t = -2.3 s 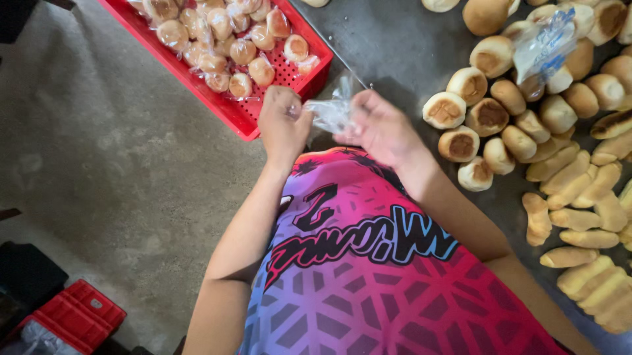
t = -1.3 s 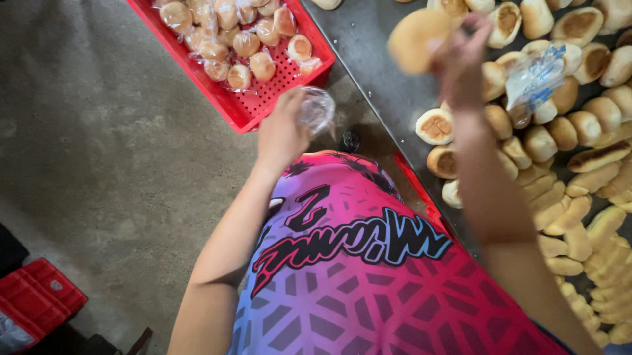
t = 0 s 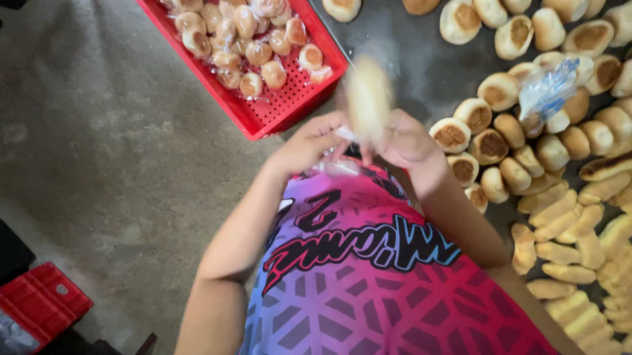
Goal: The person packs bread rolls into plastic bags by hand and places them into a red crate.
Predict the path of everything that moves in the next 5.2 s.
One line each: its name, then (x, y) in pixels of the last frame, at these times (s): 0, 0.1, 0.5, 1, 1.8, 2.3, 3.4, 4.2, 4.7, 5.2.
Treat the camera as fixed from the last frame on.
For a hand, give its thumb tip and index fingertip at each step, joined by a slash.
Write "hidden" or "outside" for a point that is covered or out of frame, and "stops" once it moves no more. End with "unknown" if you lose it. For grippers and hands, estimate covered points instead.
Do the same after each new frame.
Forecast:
round golden bread roll: (367, 99) (349, 166) (364, 84) (341, 159) (341, 170) (285, 76) stops
round golden bread roll: (460, 22) (460, 22) (460, 22) (460, 22) (460, 22) (460, 22) (460, 22) (452, 0) (434, 45) (365, 111)
small clear plastic bag: (363, 106) (347, 159) (363, 83) (341, 154) (341, 165) (285, 75) stops
small clear plastic bag: hidden hidden hidden hidden hidden (298, 134) (346, 105) (312, 119) (337, 116) (367, 100)
bunch of clear plastic bags: (334, 166) (319, 175) (333, 145) hidden hidden (298, 148) hidden hidden hidden (320, 110)
left hand: (347, 135)/(352, 141) (342, 142)/(341, 148) (335, 115)/(336, 123) (338, 135)/(348, 127) (330, 143)/(323, 145) (288, 97)/(288, 88) (339, 126)/(329, 122) (295, 133)/(295, 110) (320, 131)/(326, 99) (360, 135)/(380, 94)
right hand: (379, 140)/(364, 133) (360, 131)/(355, 132) (379, 117)/(368, 117) (349, 137)/(347, 132) (337, 137)/(335, 140) (303, 133)/(309, 124) (364, 112)/(360, 109) (423, 27)/(445, 2) (468, 36)/(445, 36) (384, 105)/(386, 107)

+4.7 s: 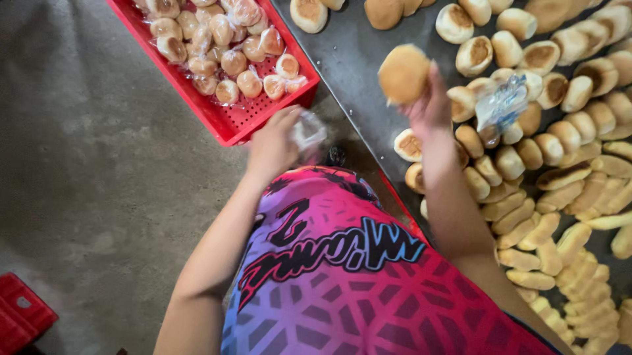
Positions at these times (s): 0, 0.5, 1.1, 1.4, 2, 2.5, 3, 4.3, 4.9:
round golden bread roll: (405, 74) (334, 133) (307, 160) (303, 176) (294, 173) (290, 184) hidden hidden hidden
small clear plastic bag: (308, 131) (338, 120) (312, 148) (309, 160) (304, 163) (300, 174) (297, 144) hidden hidden
small clear plastic bag: hidden hidden hidden hidden hidden hidden hidden (287, 123) (328, 123)
bunch of clear plastic bags: hidden (291, 125) (227, 110) (241, 131) (270, 175) (251, 155) (234, 137) (276, 158) (265, 149)
left hand: (291, 144)/(299, 114) (329, 154)/(350, 117) (294, 147)/(288, 131) (288, 159)/(296, 148) (295, 150)/(299, 154) (299, 156)/(300, 151) (291, 145)/(296, 134) (275, 131)/(249, 133) (319, 146)/(316, 135)
right hand: (437, 69)/(416, 66) (354, 126)/(357, 128) (328, 151)/(331, 144) (317, 138)/(311, 123) (333, 148)/(330, 150) (315, 163)/(314, 161) (304, 131)/(299, 130) (317, 118)/(312, 125) (320, 140)/(325, 133)

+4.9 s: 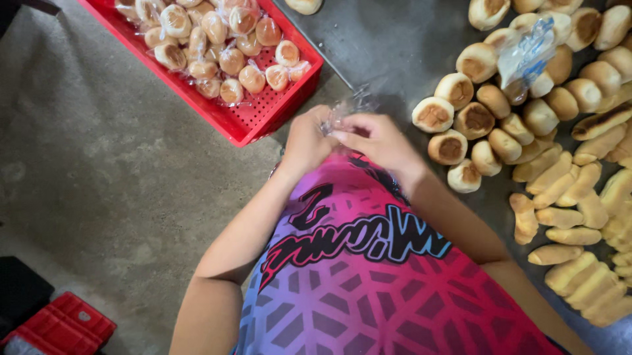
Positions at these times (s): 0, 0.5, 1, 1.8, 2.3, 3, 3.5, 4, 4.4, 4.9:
round golden bread roll: hidden hidden outside (323, 121) (343, 171) (335, 166) (313, 168) (313, 154) (334, 162) (274, 48)
small clear plastic bag: (348, 111) (335, 136) (300, 135) (326, 125) (337, 151) (339, 160) (317, 161) (315, 138) (323, 151) (277, 47)
bunch of clear plastic bags: (289, 150) (279, 146) (271, 140) (256, 131) (268, 152) (285, 181) (263, 162) (243, 144) (247, 152) (254, 164)
left hand: (343, 137)/(338, 126) (326, 148)/(338, 136) (281, 151)/(276, 124) (307, 138)/(310, 99) (306, 175)/(308, 145) (304, 148)/(304, 154) (297, 149)/(293, 145) (295, 150)/(294, 122) (311, 162)/(303, 152) (243, 129)/(242, 119)
right hand: (343, 131)/(345, 123) (355, 111)/(351, 99) outside (316, 139)/(317, 108) (328, 143)/(340, 140) (337, 135)/(334, 134) (317, 150)/(316, 150) (302, 132)/(302, 136) (302, 141)/(309, 139) (290, 111)/(288, 107)

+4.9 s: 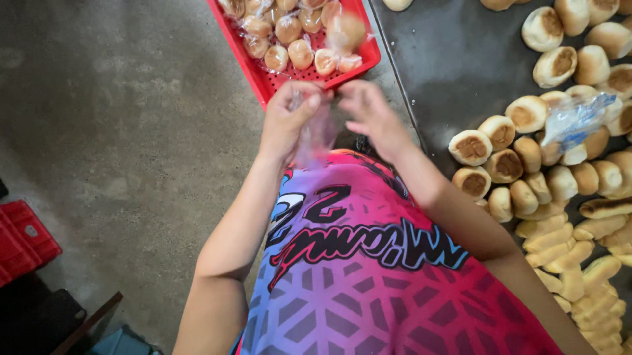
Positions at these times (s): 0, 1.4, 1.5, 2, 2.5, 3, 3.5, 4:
round golden bread roll: (346, 32) (274, 37) stops
pale bread roll with browned center: (555, 66) (555, 66) (555, 66) (537, 56) (504, 41) (379, 114) (379, 158) (361, 155)
small clear plastic bag: (346, 32) (275, 35) stops
small clear plastic bag: hidden (368, 101) (368, 120) (329, 112) (358, 112) (362, 116) (369, 145) (359, 151)
left hand: (318, 99)/(317, 89) (354, 135)/(365, 132) (347, 135)/(358, 130) (300, 129)/(303, 102) (328, 120)/(334, 91) (349, 126)/(363, 93) (350, 150)/(355, 130) (355, 141)/(354, 147)
right hand: (362, 97)/(358, 93) (374, 119)/(378, 103) (389, 106)/(391, 86) (518, 58)/(563, 50) (490, 54)/(531, 26) (359, 139)/(370, 110) (374, 129)/(379, 125) (379, 136)/(373, 136)

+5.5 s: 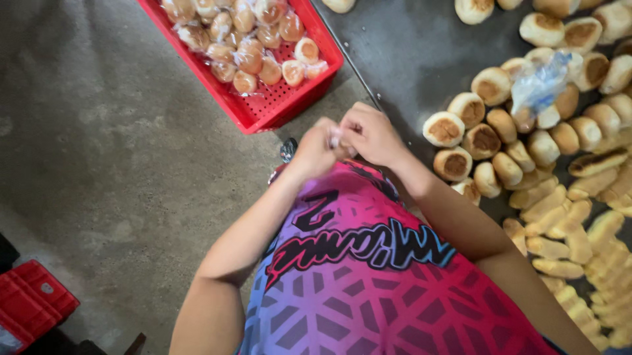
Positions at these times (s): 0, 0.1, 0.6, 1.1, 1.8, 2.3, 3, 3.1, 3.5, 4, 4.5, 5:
pale bread roll with browned center: (345, 148) (349, 158) (294, 55) hidden hidden hidden hidden hidden hidden hidden hidden hidden
small clear plastic bag: (338, 138) (343, 143) (294, 53) hidden hidden hidden hidden hidden hidden hidden hidden hidden
small clear plastic bag: hidden hidden hidden (376, 89) (361, 120) (358, 129) (371, 111) (385, 91) (379, 105) (373, 126) (385, 91) (366, 112)
bunch of clear plastic bags: hidden hidden (303, 156) (336, 122) (249, 172) (297, 230) (291, 173) (294, 127) (336, 130) hidden hidden hidden
left hand: (350, 148)/(343, 139) (355, 154)/(347, 143) (296, 117)/(294, 125) (265, 71)/(281, 95) (378, 266)/(404, 210) (396, 264)/(424, 202) (337, 213)/(334, 140) (305, 177)/(290, 120) (353, 112)/(353, 68) (349, 130)/(348, 127) (355, 121)/(353, 88) (348, 132)/(357, 123)
right hand: (342, 131)/(349, 130) (342, 131)/(346, 135) (317, 145)/(310, 116) (410, 94)/(406, 101) (370, 118)/(364, 124) (364, 129)/(358, 134) (378, 129)/(378, 127) (393, 116)/(392, 112) (405, 113)/(402, 114) (390, 108)/(386, 107) (359, 125)/(352, 113) (379, 102)/(376, 84)

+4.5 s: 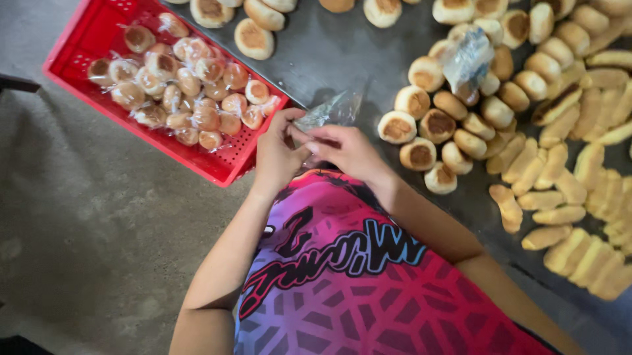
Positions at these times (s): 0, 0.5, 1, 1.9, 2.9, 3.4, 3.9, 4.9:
pale bread roll with browned center: (382, 8) (382, 8) (382, 10) (301, 158) (273, 221) (238, 238) (263, 209) hidden
small clear plastic bag: (331, 112) (323, 134) (274, 159) (310, 144) (316, 181) (282, 193) (297, 179) hidden
left hand: (311, 146)/(300, 117) (310, 156)/(315, 146) (261, 182)/(251, 155) (296, 158)/(296, 124) (279, 163)/(290, 169) (295, 180)/(300, 151) (288, 168)/(287, 161) (276, 167)/(254, 136)
right hand: (315, 149)/(308, 139) (334, 121)/(327, 106) (368, 12)/(399, 3) (317, 171)/(332, 158) (323, 156)/(315, 159) (281, 172)/(283, 169) (290, 165)/(289, 156) (294, 154)/(288, 157)

